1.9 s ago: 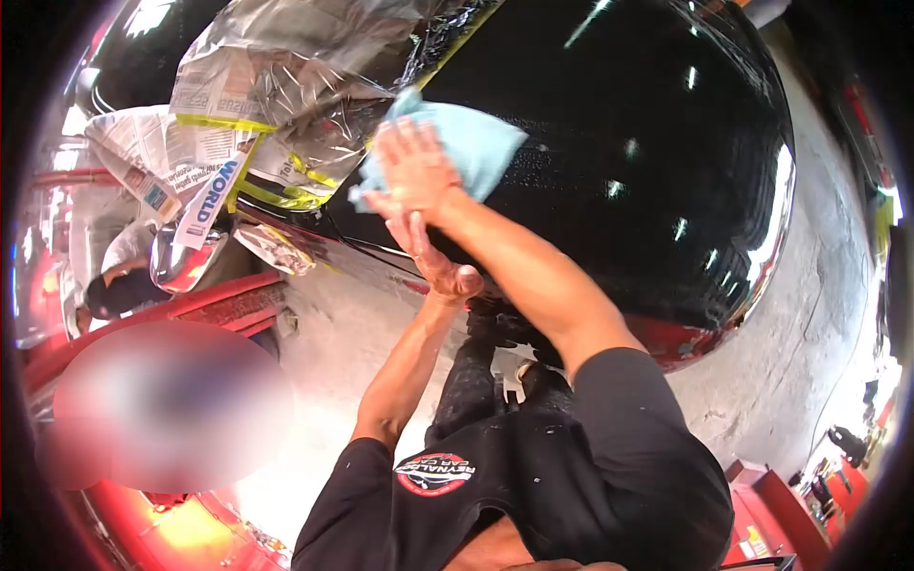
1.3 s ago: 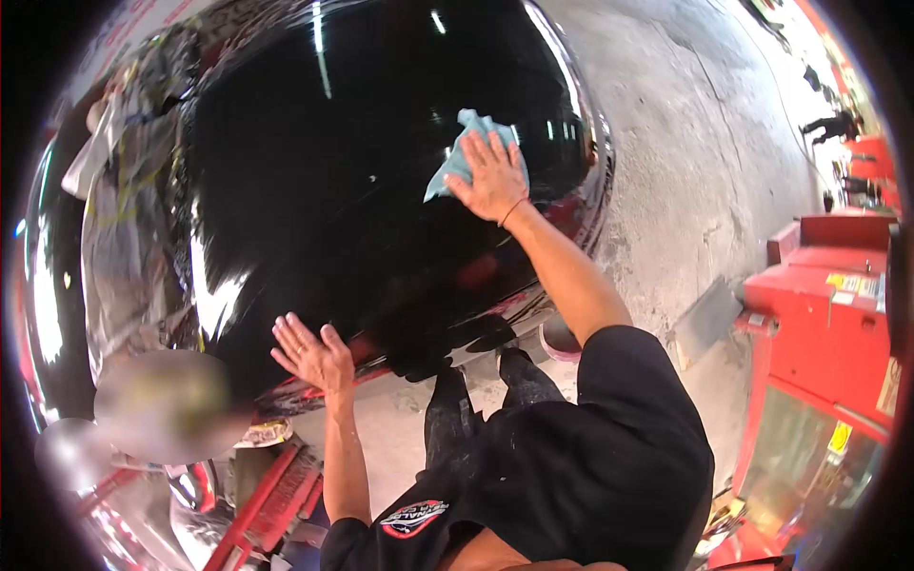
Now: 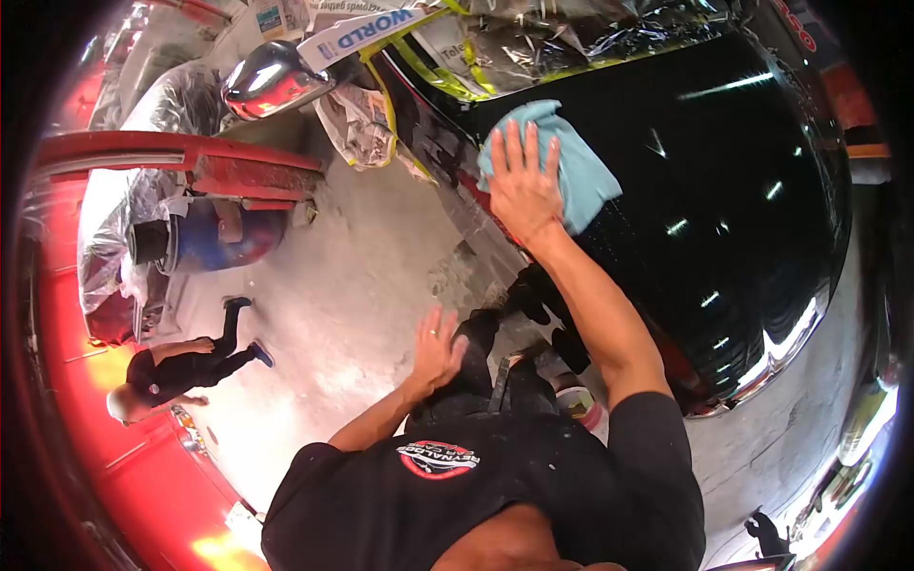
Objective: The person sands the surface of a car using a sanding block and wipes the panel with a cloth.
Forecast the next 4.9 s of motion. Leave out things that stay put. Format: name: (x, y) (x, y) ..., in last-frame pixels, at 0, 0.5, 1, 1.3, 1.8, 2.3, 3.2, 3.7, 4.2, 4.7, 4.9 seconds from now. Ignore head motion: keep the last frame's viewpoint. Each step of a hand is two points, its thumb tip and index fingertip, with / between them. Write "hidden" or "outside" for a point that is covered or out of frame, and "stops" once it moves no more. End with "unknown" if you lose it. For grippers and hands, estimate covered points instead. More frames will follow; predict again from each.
light blue cloth: (554, 164) (598, 266) (703, 403) (728, 393) (685, 457) (655, 546) (640, 553) outside outside hidden hidden
left hand: (466, 345)/(458, 315) (517, 269)/(512, 224) (685, 351)/(707, 318) (682, 345)/(708, 327) (686, 368)/(718, 353) (647, 543)/(657, 527) (652, 560)/(637, 558) outside outside outside/(617, 565) (614, 562)/(617, 559)
right hand: (491, 177)/(499, 134) (559, 268)/(590, 244) (716, 395)/(704, 416) (739, 397)/(729, 404) (696, 457)/(703, 453) (654, 560)/(665, 562) (633, 558)/(644, 556) outside outside outside (613, 568)/(614, 567)

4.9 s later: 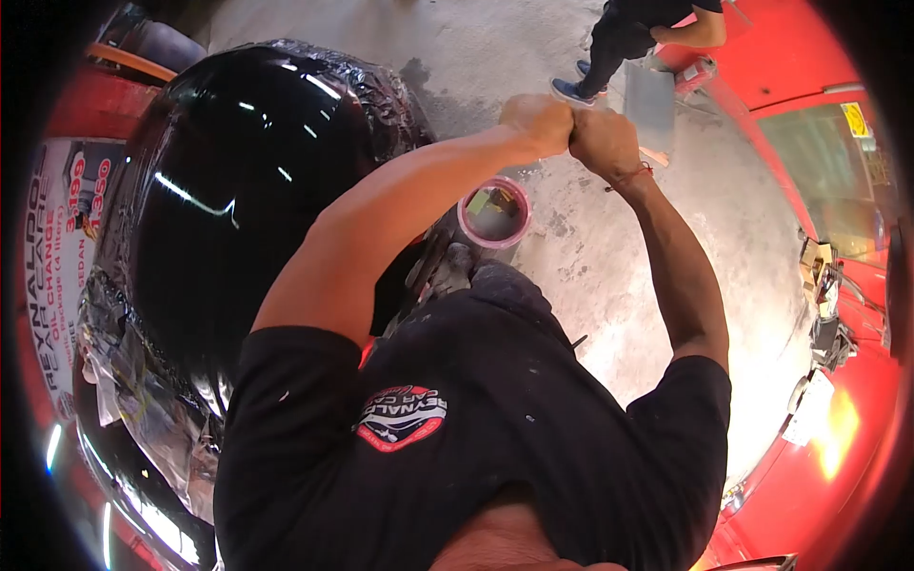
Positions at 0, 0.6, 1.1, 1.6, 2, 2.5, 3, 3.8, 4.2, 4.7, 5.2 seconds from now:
light blue cloth: hidden hidden (553, 158) (570, 199) (533, 189) (490, 171) (401, 165) (326, 204) (345, 234) (399, 269) (370, 263)
left hand: (558, 138)/(555, 131) (544, 154)/(543, 147) (543, 170)/(537, 181) (577, 252)/(562, 244) (516, 199)/(518, 195) (481, 196)/(473, 178) (381, 196)/(384, 185) (277, 234)/(290, 221) (320, 261)/(316, 255) (381, 298)/(396, 289) (335, 303)/(349, 303)
right hand: (572, 129)/(575, 123) (553, 184)/(559, 176) (576, 190)/(567, 129) (548, 182)/(564, 187) (528, 202)/(533, 191) (487, 169)/(487, 151) (413, 144)/(410, 130) (363, 169)/(358, 171) (358, 190)/(342, 195) (396, 215)/(391, 210) (383, 222)/(368, 196)

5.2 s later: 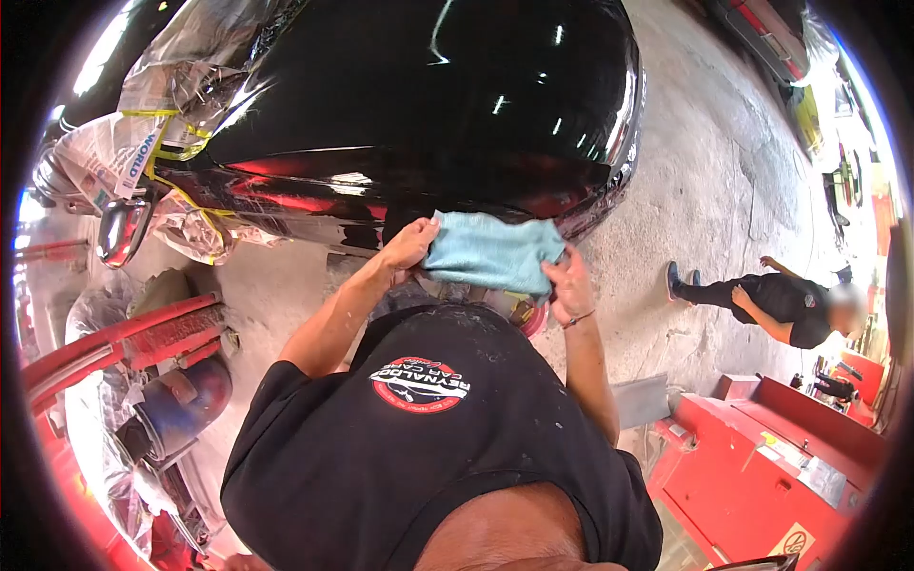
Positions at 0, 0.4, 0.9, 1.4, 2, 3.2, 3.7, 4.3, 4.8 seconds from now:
light blue cloth: (493, 253) (558, 206) (518, 213) (500, 225) (571, 185) (454, 162) (268, 152) (273, 96) (528, 117)
left hand: (439, 221)/(440, 234) (436, 194)/(425, 112) (389, 160)/(410, 131) (467, 193)/(497, 199) (473, 173)/(489, 134) (314, 136)/(288, 107) (321, 373)/(332, 391) (251, 205)/(231, 196) (213, 152)/(211, 136)
right hand: (540, 263)/(553, 237) (611, 257)/(626, 205) (626, 234)/(618, 211) (479, 276)/(471, 252) (561, 194)/(561, 180) (433, 180)/(434, 152) (269, 179)/(248, 166) (265, 105)/(265, 84) (522, 120)/(531, 99)

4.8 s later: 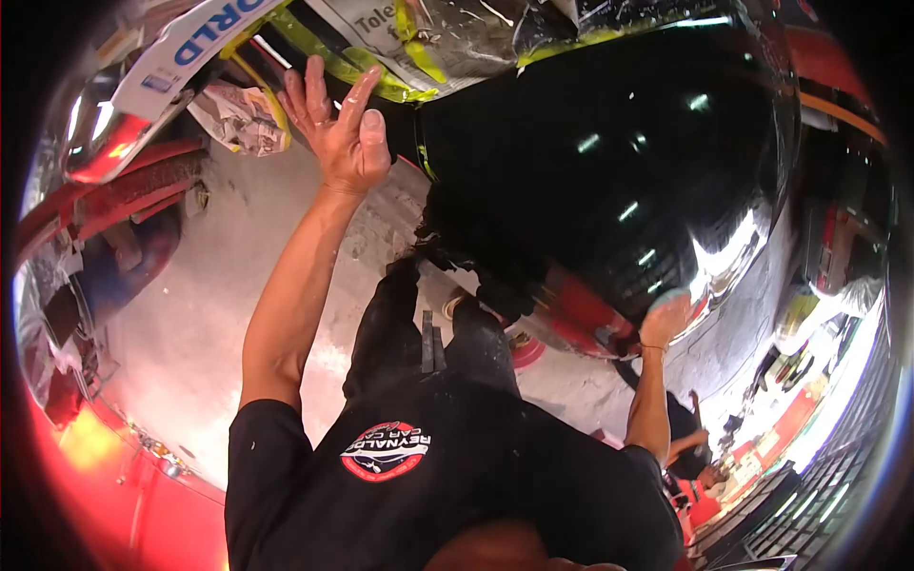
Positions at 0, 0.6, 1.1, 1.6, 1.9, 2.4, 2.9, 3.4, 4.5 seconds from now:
light blue cloth: (668, 303) (540, 186) (674, 315) (668, 315) (667, 237) (685, 149) (697, 294) (609, 107) (758, 207)
left hand: (370, 116)/(381, 74) (337, 106)/(342, 63) (262, 49)/(260, 20) (287, 47)/(262, 27) (268, 64)/(259, 37) (262, 63)/(255, 40) (250, 47)/(238, 29) (305, 62)/(303, 36) (604, 39)/outside
right hand: (664, 303)/(682, 291) (491, 185)/(526, 139) (675, 311)/(688, 312) (670, 309)/(664, 309) (650, 231)/(680, 214) (677, 146)/(690, 130) (695, 292)/(698, 289) (572, 119)/(589, 73) (761, 204)/(766, 206)

